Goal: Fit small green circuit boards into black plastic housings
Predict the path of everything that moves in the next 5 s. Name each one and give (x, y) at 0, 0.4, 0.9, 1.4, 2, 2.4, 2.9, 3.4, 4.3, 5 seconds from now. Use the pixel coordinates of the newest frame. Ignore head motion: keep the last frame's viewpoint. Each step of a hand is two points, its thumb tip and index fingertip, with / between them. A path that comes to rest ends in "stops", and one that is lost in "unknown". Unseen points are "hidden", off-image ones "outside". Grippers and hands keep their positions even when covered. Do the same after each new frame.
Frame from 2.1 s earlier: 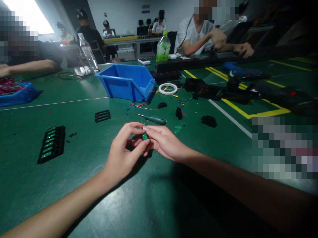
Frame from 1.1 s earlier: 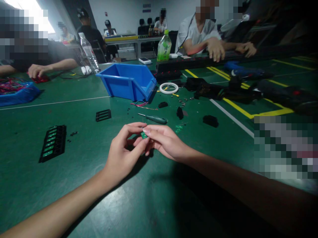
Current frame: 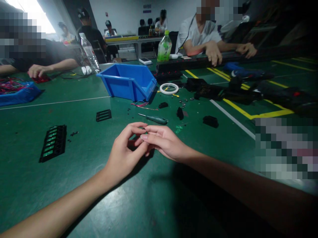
right hand: (140, 137)/(137, 138) (140, 137)/(137, 139) (140, 137)/(137, 139) (140, 139)/(136, 141) (140, 138)/(135, 138) (141, 139)/(134, 136) (143, 139)/(136, 141) (145, 132)/(138, 139) (141, 137)/(135, 140) (142, 138)/(136, 139)

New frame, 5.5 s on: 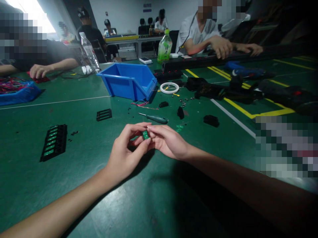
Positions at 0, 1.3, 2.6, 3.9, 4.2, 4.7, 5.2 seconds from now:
left hand: (150, 141)/(147, 132) (149, 141)/(146, 133) (149, 142)/(146, 135) (149, 141)/(146, 135) (149, 142)/(148, 136) (155, 143)/(147, 123) (154, 137)/(152, 130)
right hand: (147, 128)/(145, 136) (144, 129)/(138, 133) (142, 138)/(136, 140) (142, 137)/(137, 139) (142, 138)/(137, 139) (141, 138)/(134, 133) (139, 139)/(132, 131)

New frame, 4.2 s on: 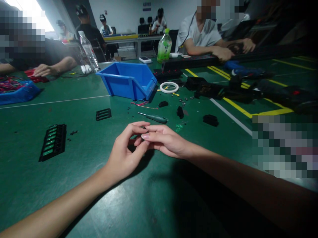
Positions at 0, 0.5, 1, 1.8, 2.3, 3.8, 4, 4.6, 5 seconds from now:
left hand: (150, 140)/(148, 134) (155, 142)/(147, 122) (154, 136)/(152, 129) (153, 135)/(152, 127) (153, 136)/(153, 128) (149, 137)/(150, 123) (149, 136)/(150, 123) (146, 133)/(150, 126) (145, 135)/(149, 130)
right hand: (142, 137)/(137, 138) (141, 137)/(134, 132) (139, 138)/(133, 130) (139, 138)/(134, 133) (140, 138)/(134, 133) (142, 135)/(138, 136) (144, 135)/(139, 136) (143, 136)/(137, 138) (141, 139)/(135, 139)

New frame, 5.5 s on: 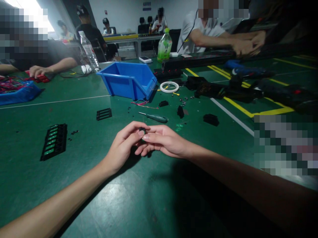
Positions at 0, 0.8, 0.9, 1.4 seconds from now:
left hand: (145, 131)/(148, 130) (145, 130)/(150, 125) (145, 132)/(148, 125) (148, 138)/(147, 129)

